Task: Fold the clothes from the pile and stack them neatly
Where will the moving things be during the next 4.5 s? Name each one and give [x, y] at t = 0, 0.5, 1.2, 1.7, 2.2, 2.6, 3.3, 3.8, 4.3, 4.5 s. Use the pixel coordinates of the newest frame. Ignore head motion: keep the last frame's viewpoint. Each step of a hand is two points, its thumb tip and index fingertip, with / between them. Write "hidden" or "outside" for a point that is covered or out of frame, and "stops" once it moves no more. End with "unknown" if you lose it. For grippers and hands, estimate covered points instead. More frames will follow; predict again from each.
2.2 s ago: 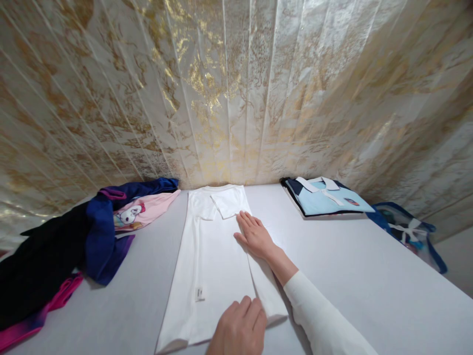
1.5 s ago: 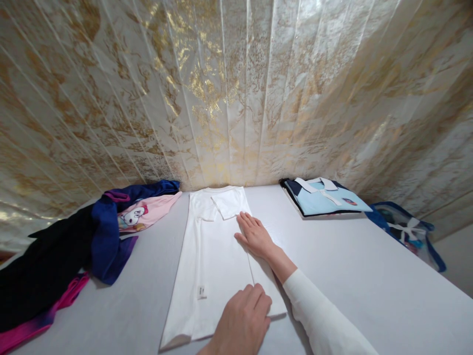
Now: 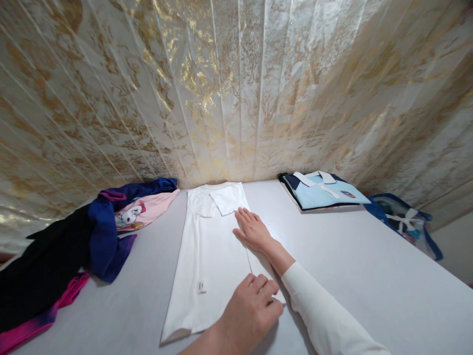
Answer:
left hand: [276, 298]/[275, 307] [278, 297]/[277, 304] [274, 299]/[280, 305] [266, 298]/[269, 307] [264, 335]/[270, 310] [190, 287]/[204, 264] [166, 314]/[183, 296] [161, 344]/[165, 347] [167, 340]/[167, 345] [166, 338]/[167, 344]

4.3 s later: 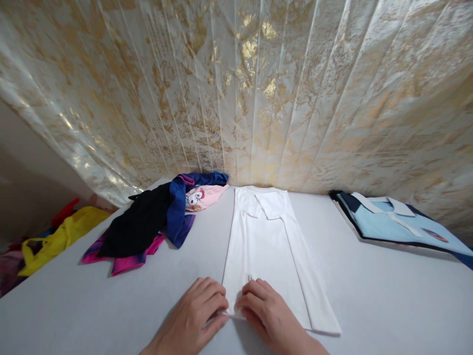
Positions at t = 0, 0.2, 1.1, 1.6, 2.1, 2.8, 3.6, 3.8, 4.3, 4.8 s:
left hand: [225, 311]/[226, 315] [224, 309]/[226, 314] [227, 314]/[227, 321] [228, 309]/[231, 317] [230, 308]/[233, 315] [232, 305]/[236, 313] [227, 307]/[236, 313] [228, 309]/[236, 315] [218, 315]/[225, 314] [215, 313]/[219, 322]
right hand: [245, 307]/[238, 314] [243, 306]/[238, 314] [239, 310]/[237, 318] [241, 308]/[237, 313] [246, 286]/[232, 279] [241, 285]/[229, 280] [221, 249]/[224, 232] [221, 249]/[223, 233] [240, 317]/[233, 309] [247, 315]/[240, 320]

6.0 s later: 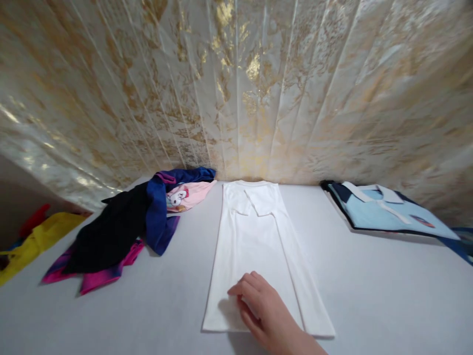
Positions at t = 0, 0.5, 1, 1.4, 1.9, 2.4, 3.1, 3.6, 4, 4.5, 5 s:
white T-shirt: [256, 247] [256, 247] [256, 247] [256, 247] [249, 231] [248, 234] [248, 238] [249, 242] stops

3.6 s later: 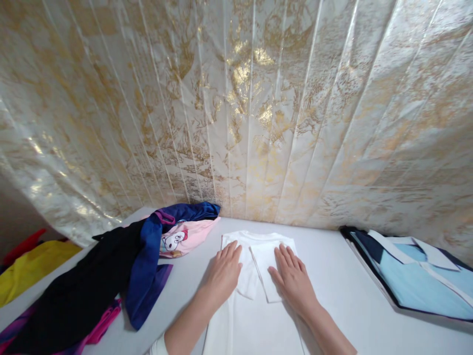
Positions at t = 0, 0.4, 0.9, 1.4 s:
left hand: [235, 261]/[242, 249] [230, 295]/[235, 294] [248, 292]/[258, 285] [284, 330]/[291, 299]
right hand: [274, 268]/[276, 251] [256, 301]/[242, 295] [288, 259]/[276, 251] [281, 268]/[279, 249]

